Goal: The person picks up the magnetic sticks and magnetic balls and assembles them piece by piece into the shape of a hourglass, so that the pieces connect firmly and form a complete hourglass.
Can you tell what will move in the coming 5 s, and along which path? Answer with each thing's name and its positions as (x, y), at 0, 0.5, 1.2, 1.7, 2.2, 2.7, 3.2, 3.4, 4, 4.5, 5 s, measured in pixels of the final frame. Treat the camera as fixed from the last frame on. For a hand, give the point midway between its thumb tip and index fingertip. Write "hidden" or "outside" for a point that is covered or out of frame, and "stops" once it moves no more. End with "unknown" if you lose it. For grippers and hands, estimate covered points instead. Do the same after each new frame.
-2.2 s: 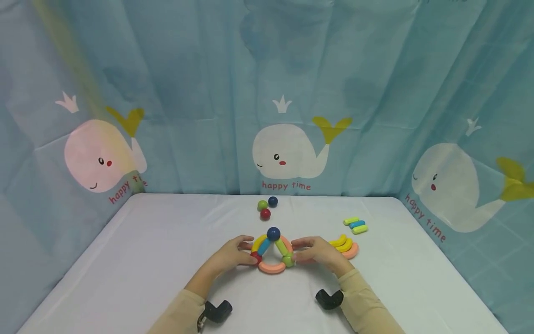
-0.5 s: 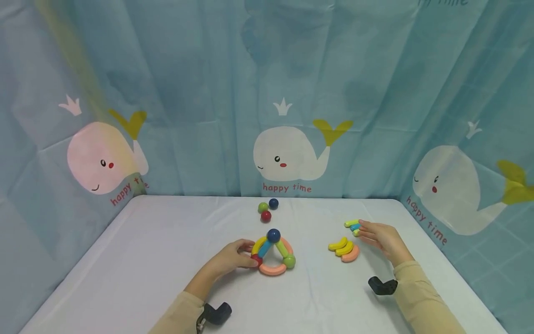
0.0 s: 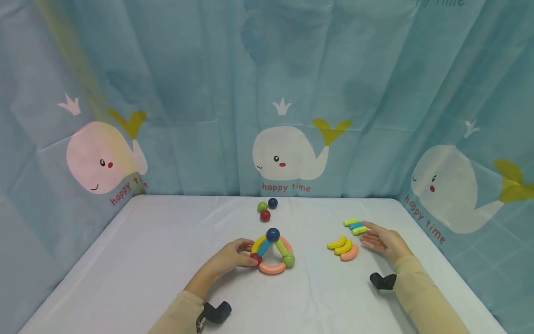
lime green magnetic stick: (360, 230) (359, 231) (359, 232) (316, 218) (288, 223) (282, 222) stops
right hand: (364, 228) (363, 229) (360, 231) (314, 216) (285, 221) (279, 221) (292, 218) (319, 215) (357, 222) (362, 225) (361, 226)

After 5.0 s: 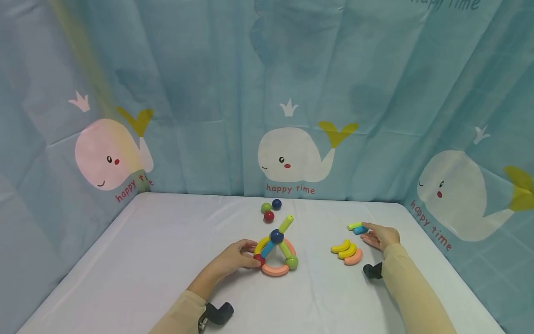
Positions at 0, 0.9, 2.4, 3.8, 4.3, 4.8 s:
blue magnetic stick: (360, 230) (360, 230) (335, 233) (299, 230) (293, 228) (290, 227)
left hand: (255, 257) (255, 256) (267, 242) (258, 247) (258, 251) (258, 252)
right hand: (366, 230) (362, 229) (332, 232) (296, 227) (290, 227) (288, 227)

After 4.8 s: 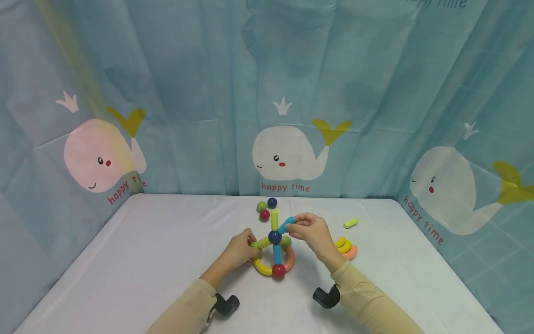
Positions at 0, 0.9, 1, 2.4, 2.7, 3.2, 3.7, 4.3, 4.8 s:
lime green magnetic stick: (275, 220) (272, 223) (272, 224) (269, 226) (267, 229) (265, 232) (265, 232) (266, 230) (271, 230)
lime green magnetic stick: (350, 224) (350, 224) (350, 224) (351, 224) (350, 224) (349, 225) (351, 227) (340, 217) (310, 222)
left hand: (254, 251) (253, 259) (252, 261) (256, 250) (255, 253) (253, 255) (262, 249) (262, 247) (265, 246)
right hand: (284, 225) (283, 224) (289, 222) (357, 221) (355, 221) (353, 223) (354, 224) (337, 217) (308, 220)

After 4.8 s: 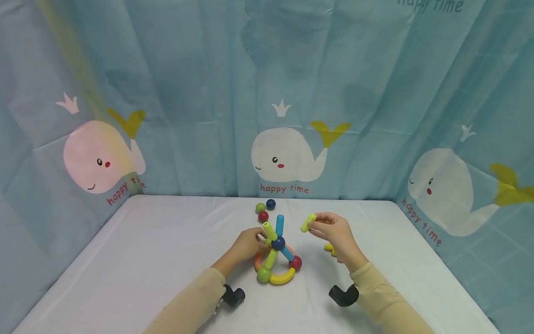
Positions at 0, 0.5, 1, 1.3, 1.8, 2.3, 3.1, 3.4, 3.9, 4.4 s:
lime green magnetic stick: (308, 223) (295, 231) (290, 230) (289, 231) (286, 232) (286, 231) (275, 235) stops
left hand: (264, 247) (263, 246) (264, 246) (263, 246) (263, 246) (256, 259) (247, 251) stops
right hand: (306, 222) (293, 231) (286, 232) (284, 232) (282, 232) (292, 259) (287, 249) (277, 222) (263, 216) (260, 216)

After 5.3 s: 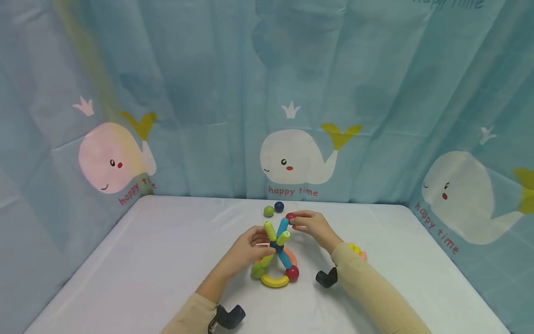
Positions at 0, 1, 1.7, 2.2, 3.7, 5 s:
right hand: (286, 218) (292, 211) (285, 212) (284, 213) (291, 201) (278, 201)

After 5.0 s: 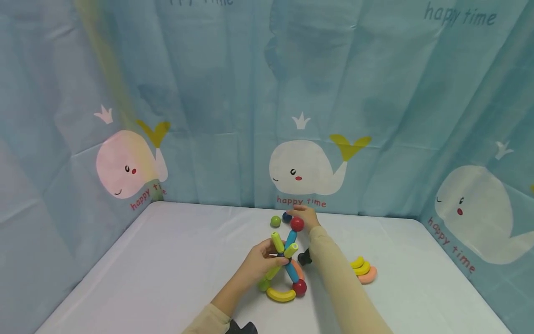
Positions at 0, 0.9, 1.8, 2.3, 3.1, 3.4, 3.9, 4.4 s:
dark blue magnetic ball: (287, 217) (286, 218) (307, 225) (314, 231) (304, 236) (302, 237) stops
right hand: (286, 210) (281, 214) (302, 222) (311, 229) (297, 236) (295, 238) (291, 242) (292, 242)

